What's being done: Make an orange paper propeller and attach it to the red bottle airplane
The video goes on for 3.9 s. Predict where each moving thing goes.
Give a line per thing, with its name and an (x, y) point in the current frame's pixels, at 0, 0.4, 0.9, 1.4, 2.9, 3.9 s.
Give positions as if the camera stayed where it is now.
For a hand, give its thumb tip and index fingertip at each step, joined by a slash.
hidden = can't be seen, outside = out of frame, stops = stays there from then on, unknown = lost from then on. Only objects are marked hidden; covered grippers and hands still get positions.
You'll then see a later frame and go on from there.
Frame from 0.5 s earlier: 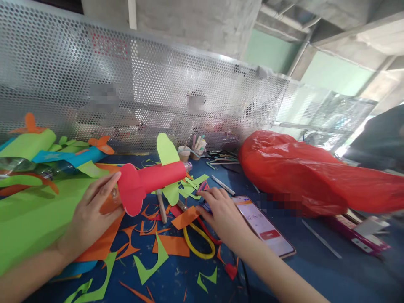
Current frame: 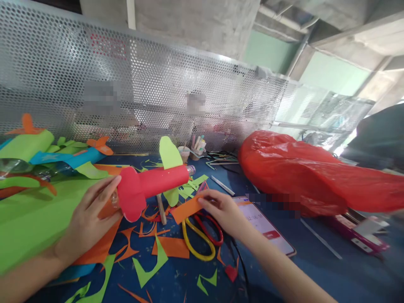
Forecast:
red bottle airplane with green wings: (154, 183) (158, 194) (158, 197) (157, 197) hidden (158, 200)
small orange paper strip: (187, 210) (188, 194) (182, 194) (181, 194) (182, 197) (181, 194)
left hand: (121, 200)/(119, 179) (121, 209)/(125, 194) (120, 212)/(126, 197) (119, 213)/(126, 198) unknown
right hand: (197, 199)/(194, 201) (201, 184)/(205, 192) (196, 184)/(203, 195) (195, 185)/(201, 195) (198, 186)/(205, 194) (177, 224)/(168, 202)

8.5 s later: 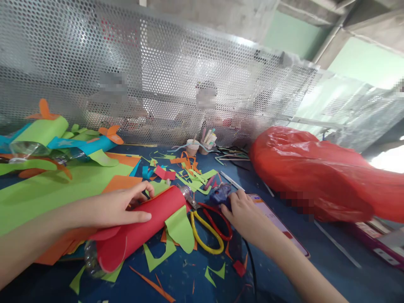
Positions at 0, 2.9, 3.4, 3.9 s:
red bottle airplane with green wings: (144, 222) (144, 239) stops
left hand: (151, 213)/(153, 196) (155, 215)/(149, 224) stops

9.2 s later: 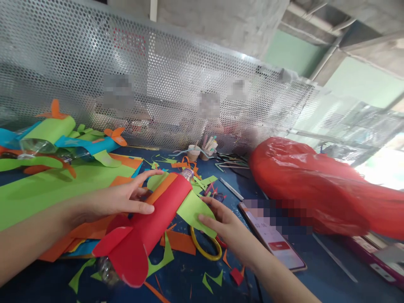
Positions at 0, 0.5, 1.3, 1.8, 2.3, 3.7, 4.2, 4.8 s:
red bottle airplane with green wings: (155, 219) (158, 213) (162, 200) (167, 239) (199, 197) (173, 178) (157, 169) (150, 171)
small orange paper strip: hidden (160, 184) (159, 175) (178, 205) (213, 179) hidden hidden hidden
right hand: (196, 215)/(195, 202) (203, 203)/(200, 203) (194, 219)/(186, 222) (180, 239)/(169, 221) (207, 199)/(197, 198) (200, 205)/(201, 201) (195, 216)/(193, 219) (185, 247)/(174, 238)

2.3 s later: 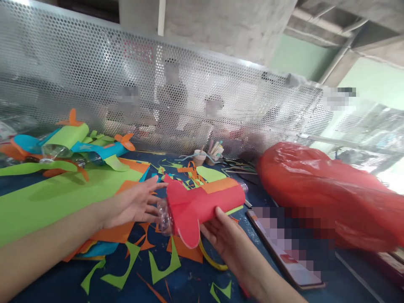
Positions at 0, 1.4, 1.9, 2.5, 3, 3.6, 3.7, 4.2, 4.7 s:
red bottle airplane with green wings: (205, 203) (179, 183) (163, 174) (156, 176) (157, 172) stops
small orange paper strip: (186, 250) (186, 250) (186, 250) (185, 250) (186, 241) (189, 218) (186, 221) (183, 229) (188, 221)
large orange paper sheet: (115, 227) (115, 227) (115, 227) (115, 227) (115, 227) (115, 227) (115, 227) (115, 227) (126, 202)
left hand: (161, 179)/(171, 185) (151, 175)/(157, 173) (140, 172)/(145, 168) (135, 167)/(133, 162) (176, 240)/(184, 223) (176, 242)/(182, 241) (174, 246)/(186, 236) (175, 252)/(186, 242) (146, 220)/(137, 208)
right hand: (214, 205)/(203, 204) (207, 211)/(208, 207) (201, 223)/(200, 226) (192, 255)/(181, 244) (194, 253)/(179, 237) (196, 223)/(194, 220) (193, 228)/(186, 221) (189, 251)/(179, 253) (191, 241)/(181, 221)

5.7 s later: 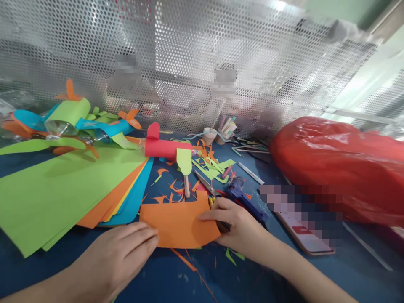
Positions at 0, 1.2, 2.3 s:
large orange paper sheet: (179, 224) (178, 217) (175, 216)
left hand: (136, 248)/(163, 245) (149, 232)/(155, 235) (147, 239)/(162, 242)
right hand: (212, 230)/(198, 220) (202, 221)/(200, 215) (203, 218)/(197, 221)

